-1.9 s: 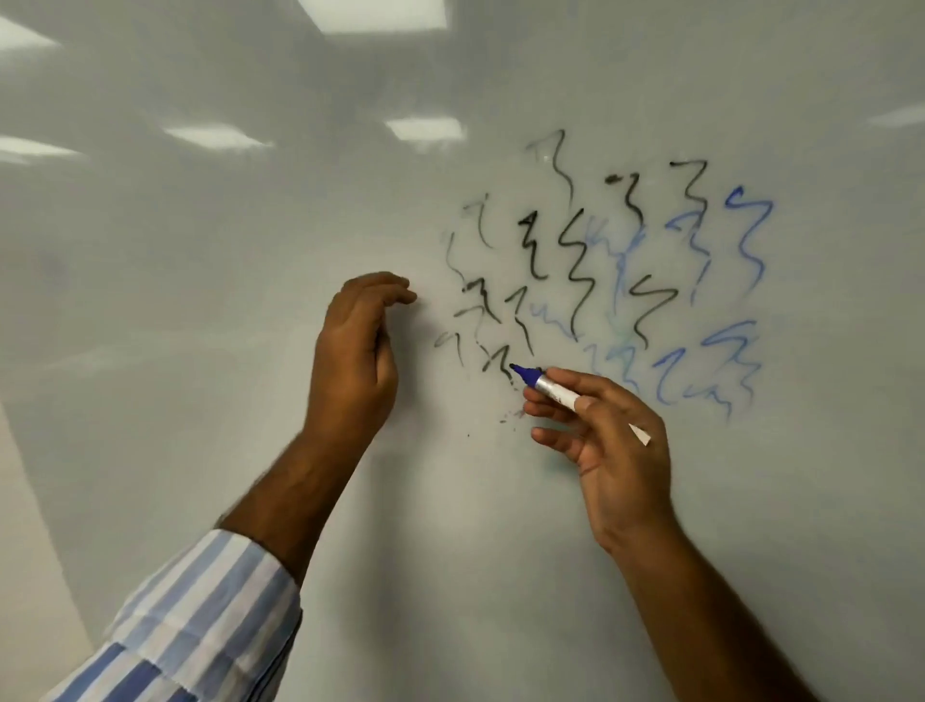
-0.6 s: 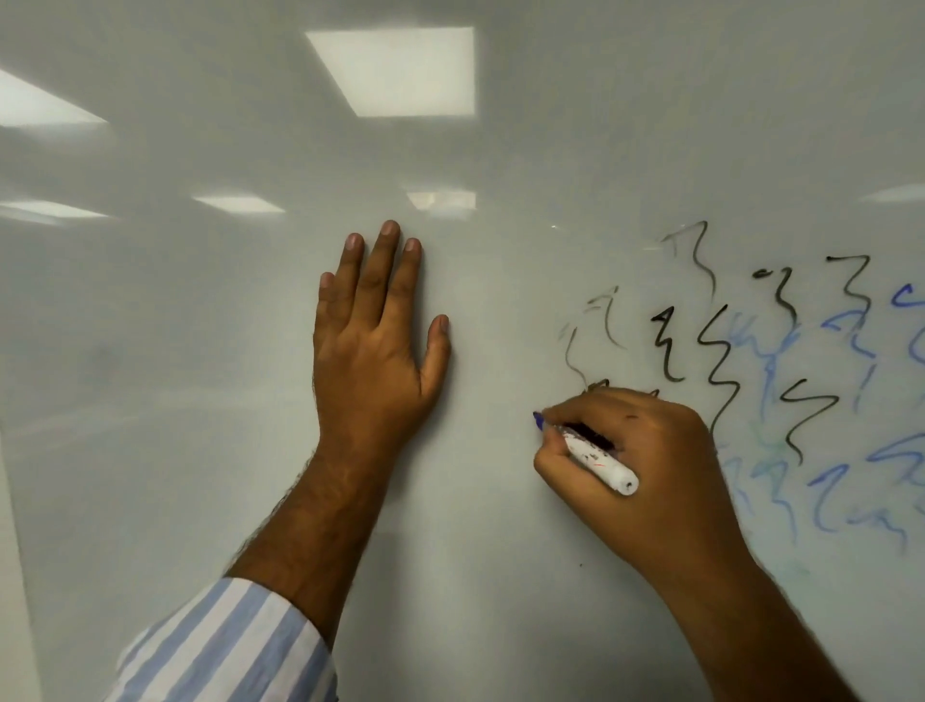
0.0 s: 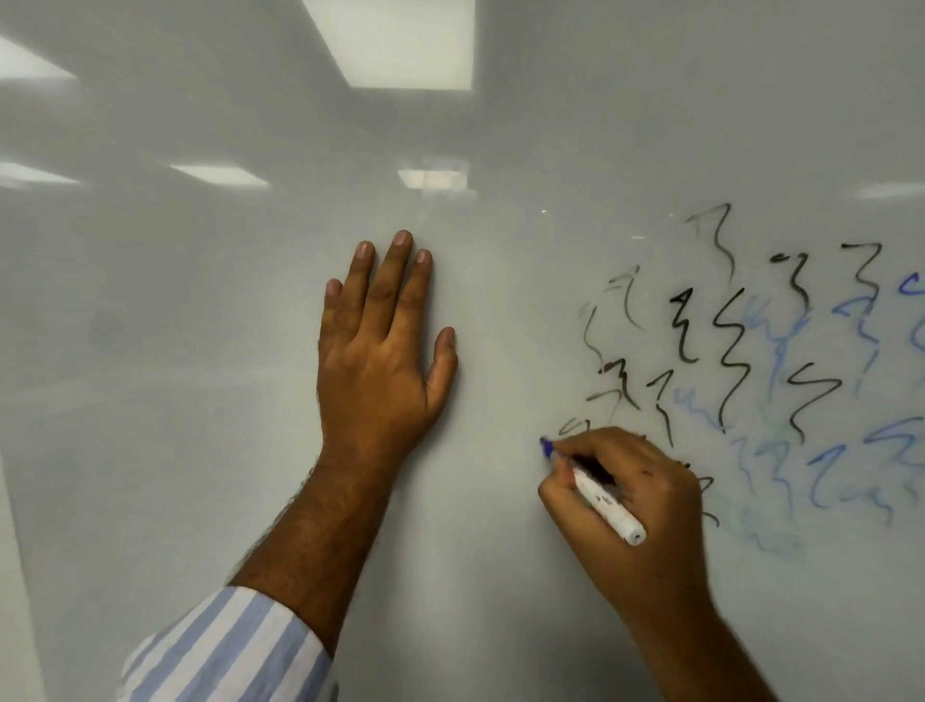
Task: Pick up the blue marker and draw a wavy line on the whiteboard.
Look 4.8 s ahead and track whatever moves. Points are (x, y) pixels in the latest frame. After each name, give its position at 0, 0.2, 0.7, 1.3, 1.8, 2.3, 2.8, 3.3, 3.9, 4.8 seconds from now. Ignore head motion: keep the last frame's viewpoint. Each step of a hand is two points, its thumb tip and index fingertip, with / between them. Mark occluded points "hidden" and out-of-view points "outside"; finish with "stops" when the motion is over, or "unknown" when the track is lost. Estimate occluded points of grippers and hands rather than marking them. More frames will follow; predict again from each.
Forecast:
white marker with blue tip: (596, 494) (649, 509) (622, 510) (589, 473) (598, 451) (561, 543) (555, 530) (590, 565) (615, 611) outside
white marker cap: hidden hidden hidden hidden hidden hidden hidden hidden (499, 583) (776, 665)
left hand: (437, 324)/(403, 252) (435, 343)/(400, 274) (434, 372)/(400, 305) (433, 395)/(399, 328) (431, 399)/(399, 332) (433, 414)/(398, 348) (422, 437)/(402, 374) (373, 472)/(411, 413) (518, 586)/(500, 495) (798, 659)/(795, 643)
right hand: (566, 465)/(561, 460) (614, 485)/(616, 461) (581, 467)/(571, 445) (557, 454)/(545, 444) (570, 419)/(559, 397) (531, 505)/(529, 463) (528, 494)/(519, 468) (561, 539)/(549, 517) (596, 601)/(575, 577) outside/(862, 698)

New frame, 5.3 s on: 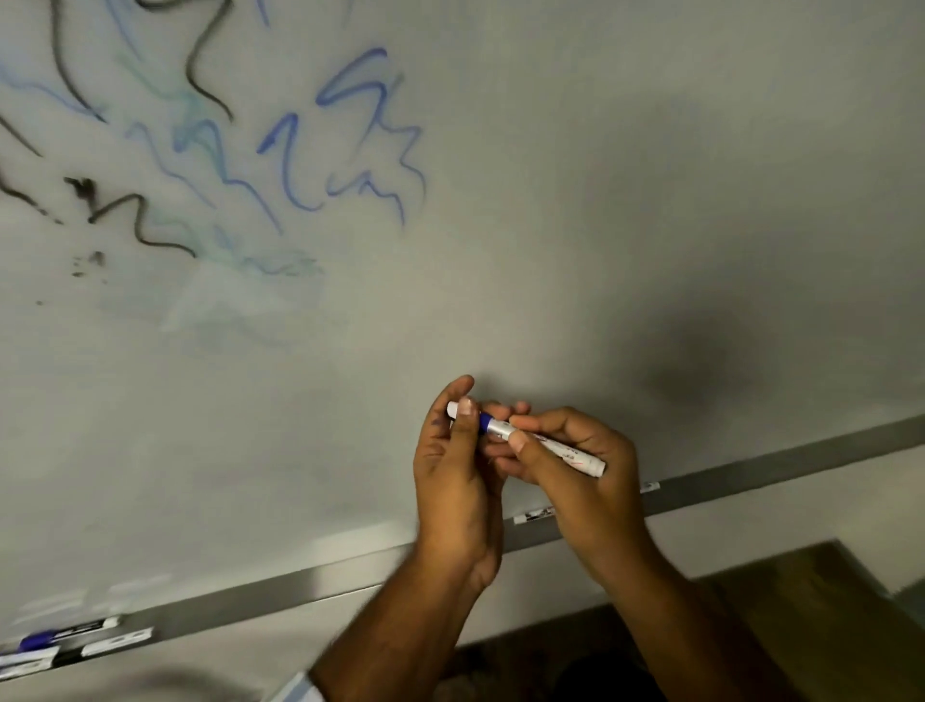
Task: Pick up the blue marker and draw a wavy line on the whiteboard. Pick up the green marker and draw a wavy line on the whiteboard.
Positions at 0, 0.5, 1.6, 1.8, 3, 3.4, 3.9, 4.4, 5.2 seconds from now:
white marker with blue tip: (541, 444) (589, 515) (633, 694) hidden hidden hidden hidden hidden hidden
white marker cap: (457, 412) (534, 501) (606, 691) hidden hidden hidden hidden hidden hidden
white marker with green tip: (538, 514) (538, 514) (538, 514) (538, 514) (538, 514) (543, 515) (549, 515) (541, 518) (478, 506)
blue cap of green marker: hidden hidden (583, 504) (583, 504) (583, 504) (583, 501) (582, 502) (580, 500) (480, 481)
left hand: (473, 406)/(483, 382) (520, 483)/(547, 483) (561, 627)/(564, 632) (560, 622)/(564, 626) (532, 535)/(518, 518) (534, 531)/(527, 518) (529, 521)/(530, 519) (531, 536)/(522, 520) (465, 483)/(484, 472)
right hand: (521, 439)/(516, 425) (563, 513)/(563, 500) outside (631, 688)/(633, 683) (573, 545)/(580, 514) (569, 539)/(566, 519) (583, 520)/(581, 509) (576, 503)/(587, 495) (478, 491)/(463, 491)

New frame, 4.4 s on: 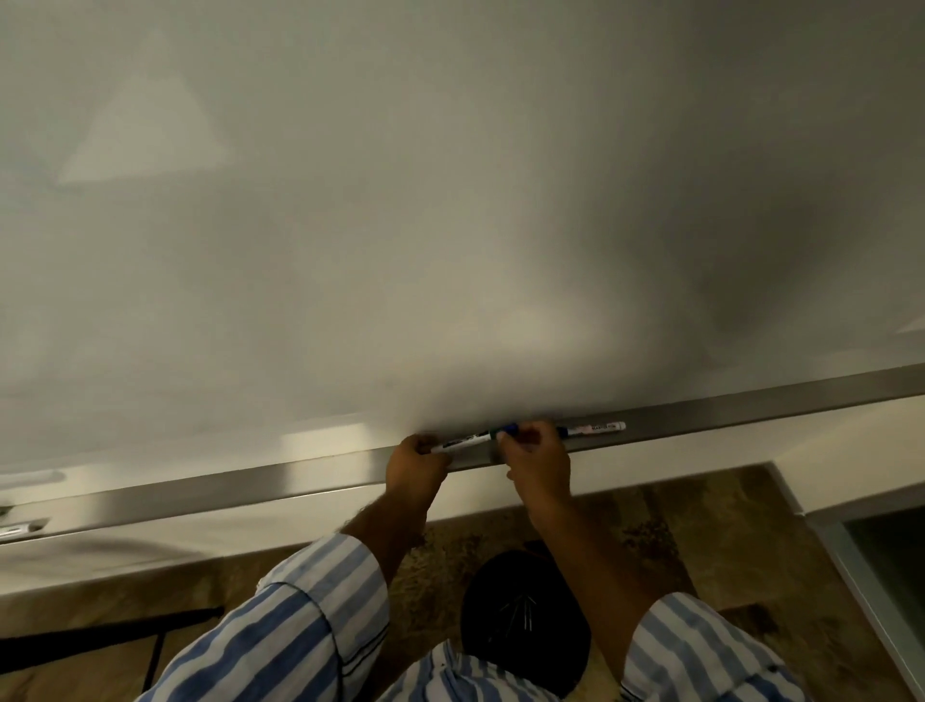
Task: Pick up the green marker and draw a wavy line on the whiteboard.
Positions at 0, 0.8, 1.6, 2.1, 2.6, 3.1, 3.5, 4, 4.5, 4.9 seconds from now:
white marker with green tip: (464, 441) (362, 445) outside outside hidden hidden outside outside outside outside
blue cap of green marker: (506, 430) (369, 414) outside outside hidden hidden hidden hidden hidden hidden
left hand: (445, 463)/(441, 444) (348, 417)/(377, 404) outside unknown
right hand: (499, 434)/(512, 427) (363, 426)/(348, 424) outside outside unknown

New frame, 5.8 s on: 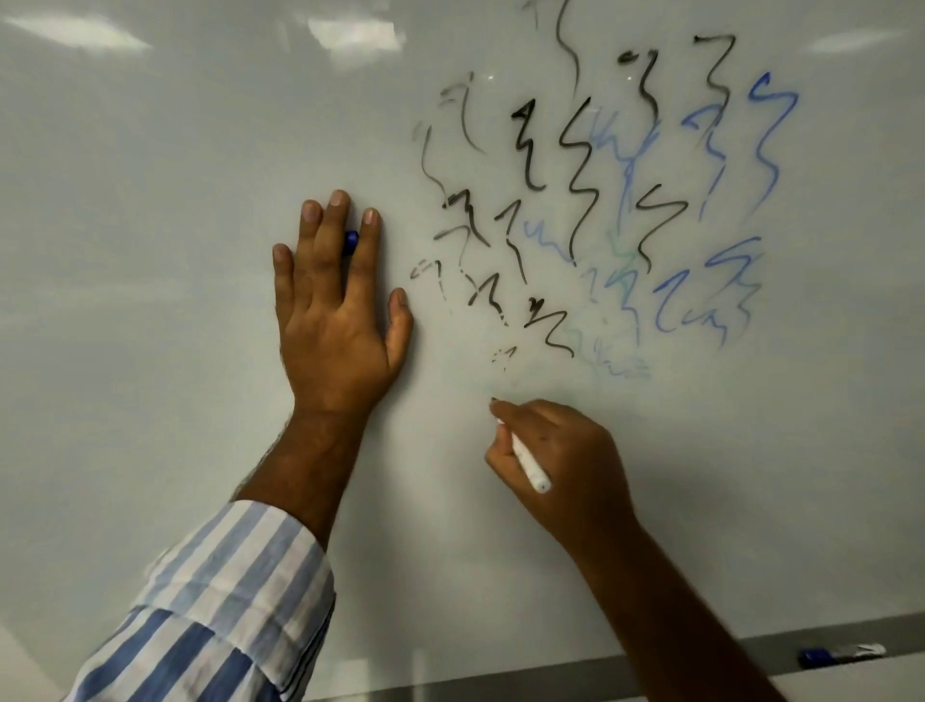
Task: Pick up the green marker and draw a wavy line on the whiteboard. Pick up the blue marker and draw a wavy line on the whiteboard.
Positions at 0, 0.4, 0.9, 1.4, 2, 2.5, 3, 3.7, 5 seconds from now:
white marker with green tip: (522, 452) (581, 410) (576, 473) (627, 484) (729, 529) (816, 631) outside hidden hidden
blue cap of green marker: (351, 240) (355, 268) (359, 286) (522, 422) (672, 479) (756, 617) outside hidden hidden
blue marker with red-printed label: (857, 653) (857, 653) (857, 653) (857, 653) (857, 653) (857, 653) (857, 653) (857, 653) (849, 623)
blue cap of blue marker: (814, 657) (814, 657) (814, 657) (814, 657) (814, 657) (814, 657) (814, 657) (814, 657) (801, 632)
left hand: (389, 285)/(350, 215) (380, 305)/(360, 243) (364, 312)/(371, 280) (531, 422)/(531, 402) (672, 473)/(679, 461) (756, 619)/(750, 602) outside outside (801, 632)/(796, 630)
right hand: (530, 419)/(523, 403) (568, 389)/(566, 366) (546, 460)/(539, 437) (606, 482)/(606, 451) (718, 521)/(710, 491) (790, 624)/(790, 616) outside outside (855, 611)/(861, 599)

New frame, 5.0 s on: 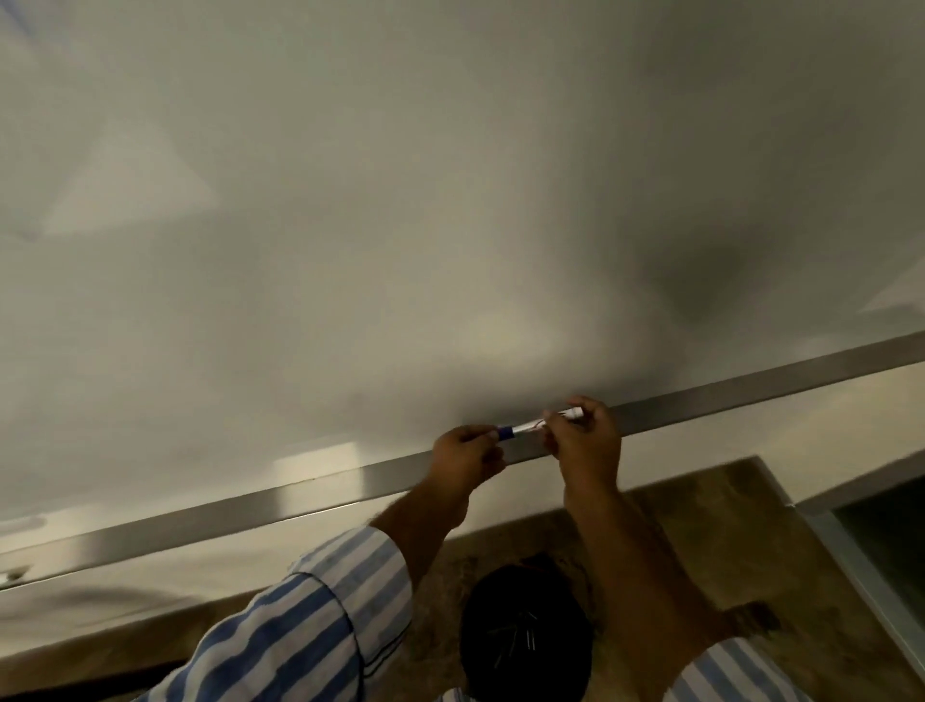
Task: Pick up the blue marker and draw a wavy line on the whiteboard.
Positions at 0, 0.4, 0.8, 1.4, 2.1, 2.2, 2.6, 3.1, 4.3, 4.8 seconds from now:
blue marker with red-printed label: (546, 421) (489, 375) (430, 286) outside hidden hidden hidden hidden hidden hidden
blue cap of blue marker: (503, 433) (443, 401) (347, 321) outside hidden hidden hidden hidden hidden hidden
left hand: (489, 438)/(492, 434) (437, 407)/(443, 404) (350, 313)/(337, 323) outside unknown
right hand: (546, 413)/(561, 399) (456, 392)/(456, 384) (374, 304)/(371, 293) outside unknown

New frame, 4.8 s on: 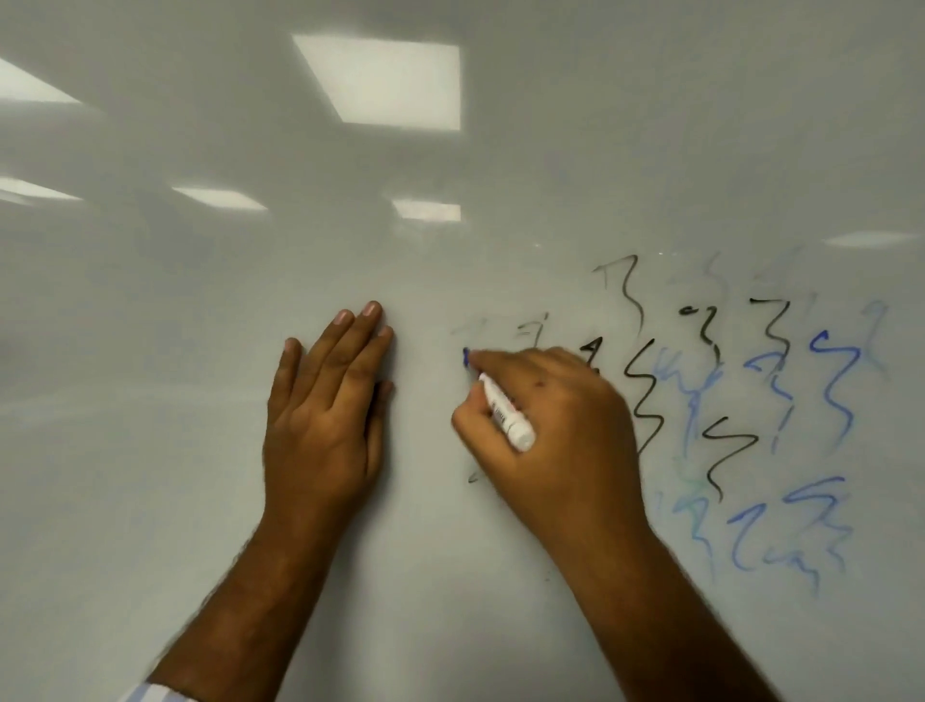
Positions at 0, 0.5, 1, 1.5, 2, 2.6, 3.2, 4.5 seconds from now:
blue marker with red-printed label: (500, 405) (459, 520) (488, 603) outside outside outside outside hidden
blue cap of blue marker: hidden hidden hidden (448, 699) outside outside outside hidden
left hand: (376, 379)/(372, 326) (369, 415)/(359, 357) (373, 501)/(361, 442) (459, 692)/(476, 685) outside outside outside outside
right hand: (498, 385)/(490, 362) (446, 489)/(440, 454) (493, 568)/(491, 537) outside/(517, 675) outside outside outside outside

